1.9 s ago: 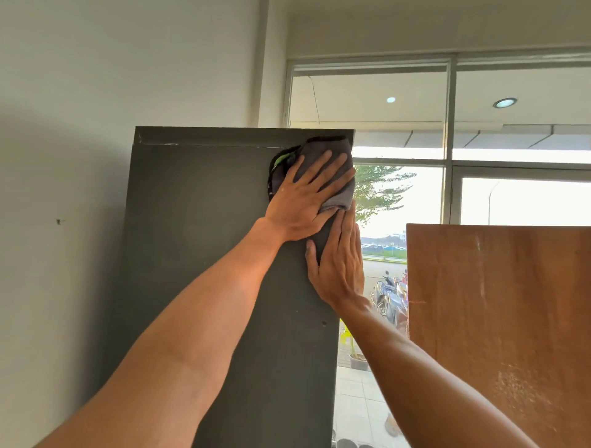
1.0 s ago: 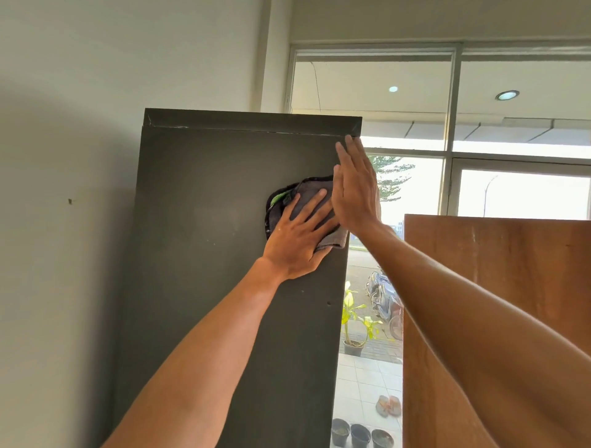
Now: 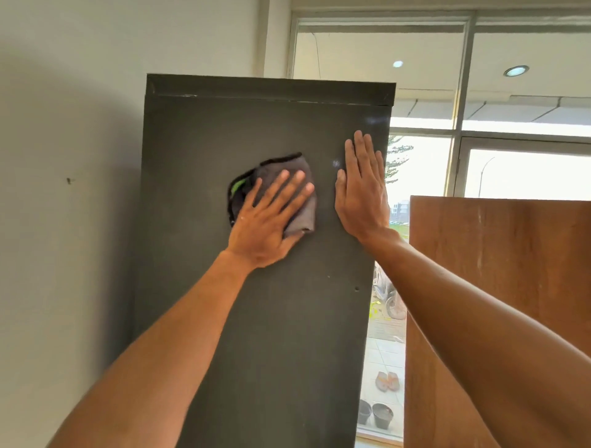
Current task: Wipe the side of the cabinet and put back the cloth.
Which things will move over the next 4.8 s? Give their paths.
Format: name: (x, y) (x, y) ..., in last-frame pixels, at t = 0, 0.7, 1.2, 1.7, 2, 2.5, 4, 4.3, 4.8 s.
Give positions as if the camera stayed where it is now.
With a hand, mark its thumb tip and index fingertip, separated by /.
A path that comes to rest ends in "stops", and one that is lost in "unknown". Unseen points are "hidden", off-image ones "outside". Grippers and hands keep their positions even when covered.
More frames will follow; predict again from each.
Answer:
gray cloth with black trim: (274, 193) (153, 183) (149, 206) (203, 254) (274, 259) (311, 294) (283, 331) (289, 345) (304, 431)
left hand: (301, 225)/(301, 184) (188, 199)/(174, 165) (181, 215)/(160, 185) (241, 254)/(215, 228) (317, 271)/(296, 239) (333, 319)/(339, 289) (318, 349)/(305, 314) (326, 376)/(318, 338) outside/(336, 424)
right hand: (345, 171)/(353, 142) (271, 176)/(283, 145) (253, 182)/(265, 151) (267, 207)/(260, 180) (305, 215)/(292, 189) (314, 230)/(301, 201) (303, 284)/(292, 253) (320, 329)/(306, 295) (333, 418)/(320, 389)

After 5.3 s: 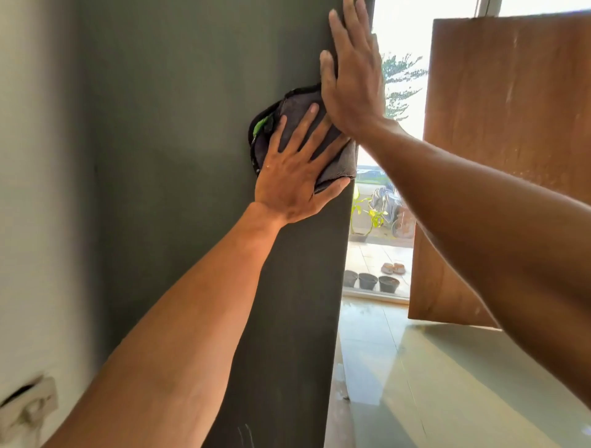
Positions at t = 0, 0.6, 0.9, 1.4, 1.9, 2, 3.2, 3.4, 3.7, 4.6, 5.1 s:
gray cloth with black trim: (303, 137) (289, 285) (281, 378) (285, 437) outside outside outside outside (251, 431) outside outside
left hand: (341, 175)/(338, 132) (324, 326)/(323, 283) (312, 409)/(312, 373) outside/(317, 442) outside outside unknown
right hand: (328, 53)/(336, 22) (319, 199)/(322, 166) (303, 267)/(305, 232) (303, 326)/(304, 300) (305, 356)/(305, 332) (306, 362)/(305, 337) unknown

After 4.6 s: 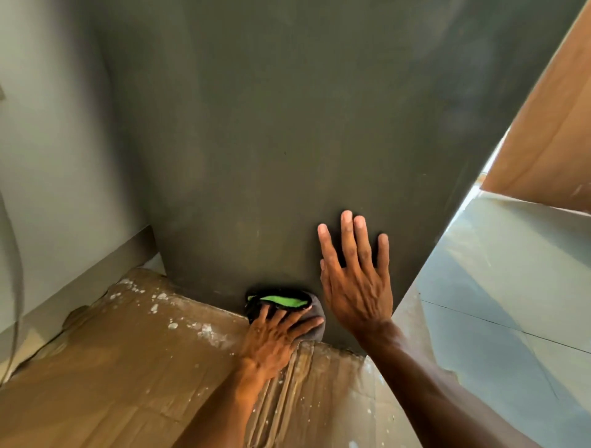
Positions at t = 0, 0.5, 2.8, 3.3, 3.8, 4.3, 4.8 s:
gray cloth with black trim: (285, 313) (258, 259) (231, 301) (162, 222) (125, 82) (184, 47) (246, 36)
left hand: (303, 340)/(318, 306) (292, 272)/(274, 235) (207, 260)/(194, 290) (166, 191)/(133, 198) (139, 1)/(81, 11) (241, 18)/outside outside
right hand: (331, 261)/(328, 226) (320, 270)/(323, 236) (299, 275)/(283, 237) (268, 229)/(246, 189) (258, 84)/(226, 10) outside outside

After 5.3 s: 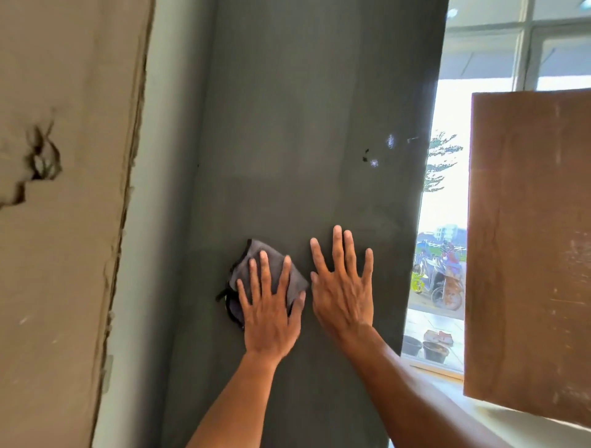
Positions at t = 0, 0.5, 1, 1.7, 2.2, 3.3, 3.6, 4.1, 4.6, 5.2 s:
gray cloth with black trim: (265, 282) (279, 305) (307, 157) outside (290, 42) (216, 303) (205, 263) (221, 132) outside outside
left hand: (298, 294)/(280, 263) (317, 319)/(304, 279) (345, 175)/(333, 135) outside (326, 50)/(310, 18) (249, 302)/(232, 280) (236, 255)/(216, 236) (249, 118)/(225, 100) outside outside
right hand: (318, 274)/(321, 240) (324, 292)/(322, 259) (352, 126)/(353, 99) outside (333, 16)/outside (271, 262)/(269, 227) (258, 234)/(256, 204) (262, 101)/(264, 78) outside outside

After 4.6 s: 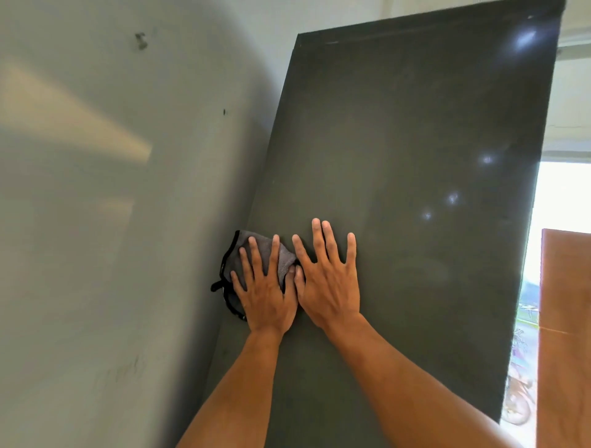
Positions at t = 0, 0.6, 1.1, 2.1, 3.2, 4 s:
gray cloth with black trim: (256, 271) (291, 114) (348, 59) (477, 56) outside hidden
left hand: (289, 270)/(269, 242) (324, 115)/(308, 91) (389, 58)/(374, 31) (523, 74)/(517, 37) outside unknown
right hand: (299, 265)/(302, 234) (335, 99)/(336, 76) (410, 58)/(407, 29) (529, 85)/(540, 45) outside/(84, 35) unknown

